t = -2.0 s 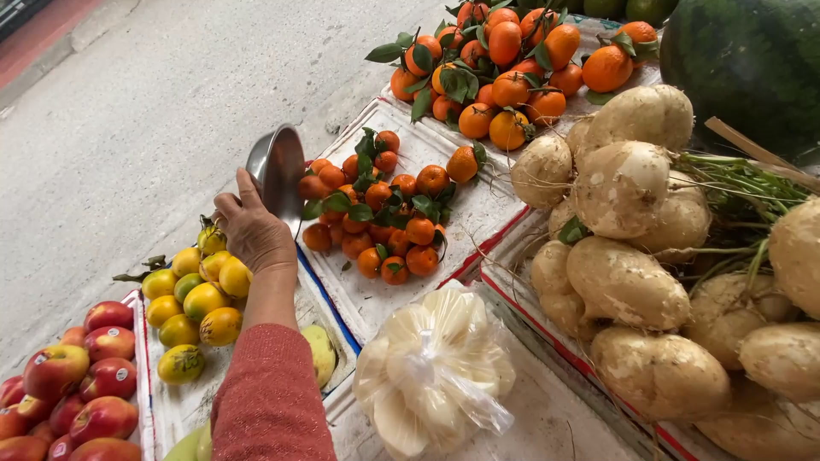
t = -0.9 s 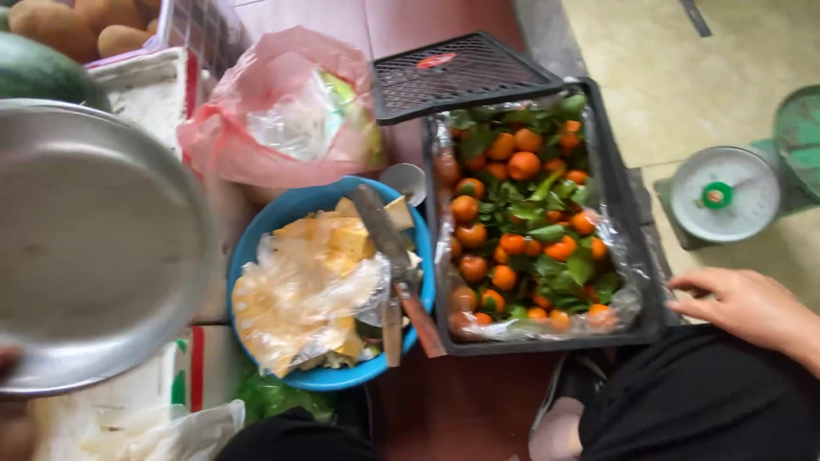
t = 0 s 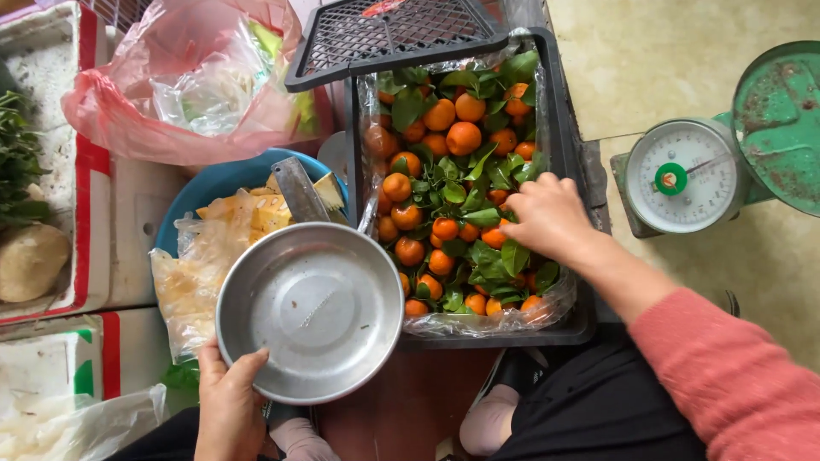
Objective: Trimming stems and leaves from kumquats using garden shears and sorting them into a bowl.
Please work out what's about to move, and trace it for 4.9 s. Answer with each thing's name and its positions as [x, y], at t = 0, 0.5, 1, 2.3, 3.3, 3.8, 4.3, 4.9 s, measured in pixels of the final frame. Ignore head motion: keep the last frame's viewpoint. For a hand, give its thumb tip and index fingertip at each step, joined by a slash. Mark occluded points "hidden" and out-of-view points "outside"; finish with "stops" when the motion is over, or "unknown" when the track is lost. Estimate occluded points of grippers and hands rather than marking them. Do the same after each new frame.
round metal bowl: [309, 312] [358, 269] [420, 278] [368, 289] [361, 290] [360, 289] [352, 279] [330, 238]
orange kumquat: hidden [517, 223] [488, 252] [395, 254] [330, 251] [329, 249] [319, 242] [294, 201]
orange kumquat: hidden hidden hidden [513, 216] [375, 239] [374, 238] [363, 229] [341, 186]
left hand: [261, 353]/[234, 331] [310, 310]/[287, 290] [365, 315]/[351, 287] [325, 336]/[308, 317] [326, 346]/[314, 322] [325, 348]/[314, 322] [316, 332]/[302, 321] [283, 293]/[272, 281]
right hand: [504, 232]/[515, 217] [527, 242]/[511, 209] [509, 221]/[494, 236] [509, 213]/[493, 206] [528, 229]/[527, 201] [514, 216]/[505, 183] [514, 175]/[512, 160] [689, 269]/[676, 251]

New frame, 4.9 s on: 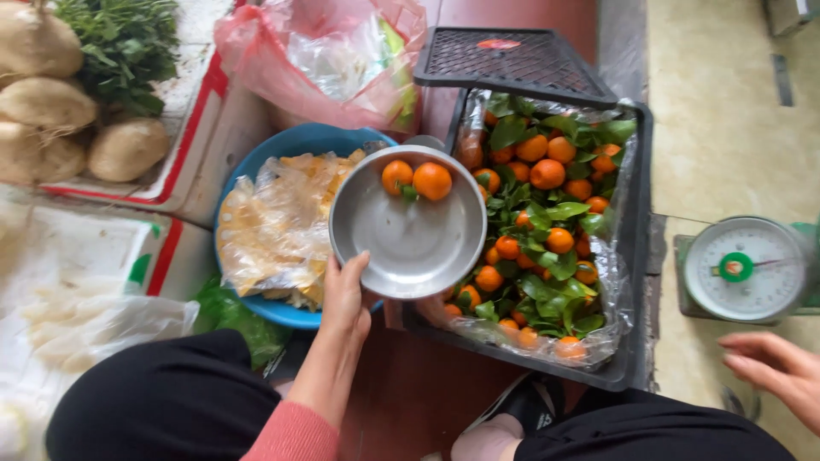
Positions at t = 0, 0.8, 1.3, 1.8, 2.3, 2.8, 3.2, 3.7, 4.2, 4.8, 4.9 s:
round metal bowl: [407, 222] [351, 234] [329, 225] [354, 234] stops
red-handled garden shears: [741, 405] [741, 405] [741, 405] [770, 457] [749, 319] [668, 253] [665, 248] [688, 236] [667, 233] [717, 227] [713, 223]
orange kumquat: [397, 177] [317, 225] [311, 213] [316, 221] stops
orange kumquat: [432, 181] [335, 201] [328, 192] [333, 200] stops
orange kumquat: [559, 239] [559, 239] [559, 239] [575, 243] [564, 234] [566, 233] [570, 231] [575, 212] [410, 215] [380, 238] [380, 238]
left hand: [364, 253]/[350, 240] [333, 266]/[310, 268] [301, 272]/[276, 268] [555, 248]/[554, 246] [561, 252]/[547, 228] [556, 253]/[545, 230] [558, 252]/[548, 230] [558, 220]/[543, 217] [401, 219]/[398, 221] [477, 255]/[473, 238] [498, 258]/[489, 236]

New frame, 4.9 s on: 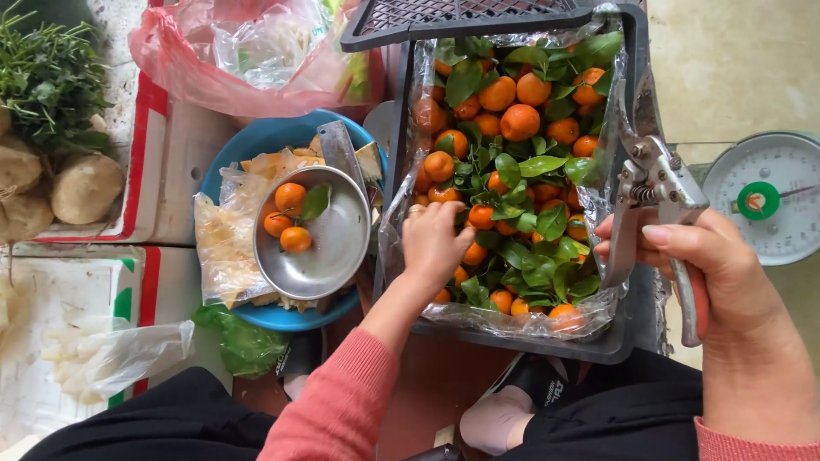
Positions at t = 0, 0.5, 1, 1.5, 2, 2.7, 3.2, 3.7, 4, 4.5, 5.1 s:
red-handled garden shears: [656, 179] [661, 175] [641, 182] [613, 206] [610, 205] [619, 204] [628, 200] [611, 215] [566, 268] [538, 260] [571, 216]
orange kumquat: hidden hidden hidden [438, 245] [334, 241] [301, 231] stops
orange kumquat: [482, 216] [482, 216] [482, 216] [482, 216] [482, 216] [509, 220] [495, 230] [470, 229] [463, 215] [454, 209] [458, 227]
left hand: [469, 231]/[459, 207] [477, 229]/[468, 223] [472, 270]/[459, 244] [429, 270]/[445, 221] [343, 242]/[328, 228] [516, 232]/[488, 220] [484, 251]/[489, 224] [447, 218]/[484, 233] [460, 228]/[452, 203] [466, 233]/[444, 198] [449, 233]/[440, 215]
right hand: [652, 229]/[608, 227] [657, 225]/[612, 215] [641, 231]/[612, 206] [618, 252]/[598, 210] [609, 252]/[597, 206] [621, 246]/[604, 195] [631, 240]/[611, 201] [609, 265]/[600, 200] [592, 310]/[559, 252] [561, 297]/[536, 245] [578, 254]/[578, 203]

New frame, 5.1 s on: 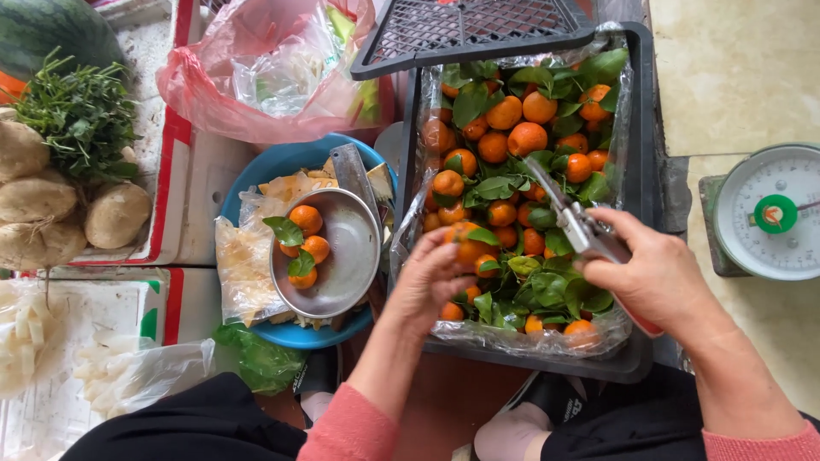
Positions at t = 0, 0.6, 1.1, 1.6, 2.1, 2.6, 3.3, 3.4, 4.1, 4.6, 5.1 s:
red-handled garden shears: [579, 230] [603, 219] [609, 217] [599, 221] [551, 253] [553, 240] [572, 216] [574, 216] [620, 195] [623, 192] [627, 193]
orange kumquat: [466, 243] [338, 259] stops
orange kumquat: [502, 213] [502, 213] [508, 218] [449, 232] [445, 224] [437, 226] [413, 225] [407, 226] [359, 261] stops
left hand: [457, 250]/[449, 232] [454, 234]/[463, 231] [506, 217]/[498, 211] [443, 241]/[456, 205] [424, 224]/[454, 212] [412, 224]/[456, 220] [381, 227]/[439, 212] [372, 228]/[432, 211] [432, 247]/[430, 231] [479, 290]/[488, 288] [488, 274]/[478, 256]
right hand: [586, 268]/[586, 217] [601, 260]/[612, 200] [613, 261]/[623, 196] [602, 269]/[609, 203] [579, 302]/[573, 225] [579, 283]/[581, 217] [585, 267]/[604, 201] [587, 271]/[607, 200] [617, 255]/[657, 178] [622, 255]/[667, 178] [621, 255]/[669, 179]

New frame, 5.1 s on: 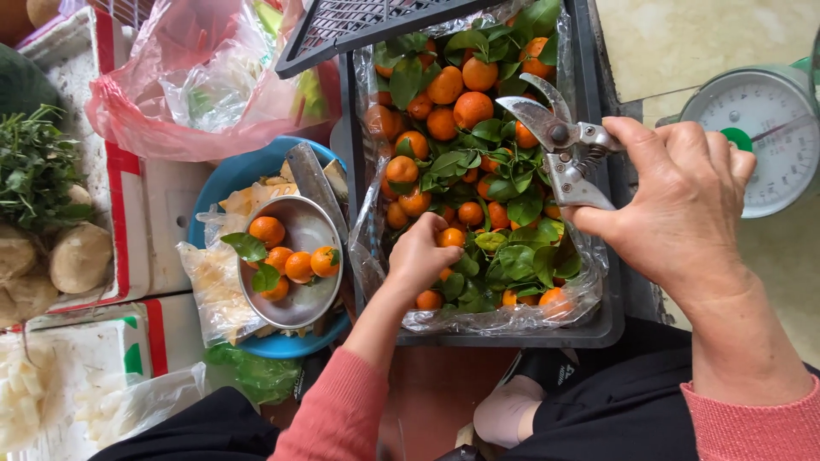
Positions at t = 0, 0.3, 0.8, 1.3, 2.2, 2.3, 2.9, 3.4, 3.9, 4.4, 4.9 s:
red-handled garden shears: [570, 150] [562, 161] [565, 157] [562, 157] [563, 156] [562, 158] [561, 158] [559, 161] [568, 165] [576, 166] [579, 161]
orange kumquat: [451, 239] [426, 243] [306, 295] [291, 299] stops
orange kumquat: hidden hidden hidden hidden hidden hidden hidden [434, 226] [292, 282] [306, 306] [306, 306]
orange kumquat: hidden hidden hidden hidden hidden hidden hidden hidden [395, 304] [395, 304] [411, 294]
left hand: [456, 253]/[444, 236] [410, 252]/[427, 223] [316, 298]/[297, 283] [442, 271]/[443, 273] [442, 283]/[448, 277] [449, 291]/[453, 275] [449, 282]/[457, 264] [415, 208]/[443, 211] [303, 285]/[290, 268] [374, 273]/[372, 264] [407, 305]/[409, 306]
right hand: [573, 216]/[609, 127] [564, 225]/[600, 137] [575, 214]/[600, 133] [565, 219]/[599, 136] [572, 219]/[603, 136] [573, 221]/[602, 136] [574, 219]/[600, 137] [563, 227]/[584, 138] [565, 221]/[578, 142] [572, 222]/[576, 146] [573, 216]/[580, 137]

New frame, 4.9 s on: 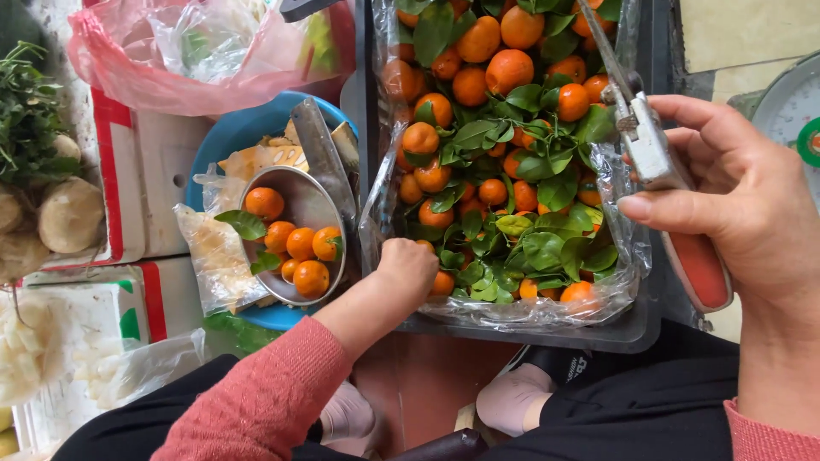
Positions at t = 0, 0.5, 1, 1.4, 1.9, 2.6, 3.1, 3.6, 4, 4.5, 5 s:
red-handled garden shears: [643, 141] [632, 146] [622, 158] [619, 155] [595, 161] [593, 166] [592, 170] [612, 156] [604, 165] [587, 176] [586, 173]
orange kumquat: [421, 273] [436, 265] [420, 258] [351, 251] [348, 286] [288, 216] [306, 213] stops
orange kumquat: [439, 283] [439, 283] [439, 283] [439, 283] [439, 283] [439, 283] [443, 282] [446, 281] [445, 259] [367, 264] [277, 209]
left hand: [415, 282]/[417, 283] [437, 286]/[427, 254] [412, 288]/[411, 233] [324, 251]/[382, 257] [325, 313]/[349, 246] [311, 218]/[279, 205] [449, 275]/[451, 277] [433, 279]/[446, 264] [433, 294]/[433, 231] [363, 294]/[361, 212] [297, 214]/[262, 183]
right hand: [628, 208]/[646, 110] [618, 216]/[635, 114] [609, 226]/[627, 126] [607, 210]/[618, 120] [589, 223]/[600, 131] [583, 227]/[600, 135] [584, 233]/[592, 139] [600, 222]/[613, 124] [593, 230]/[603, 133] [580, 235]/[586, 149] [578, 232]/[586, 147]

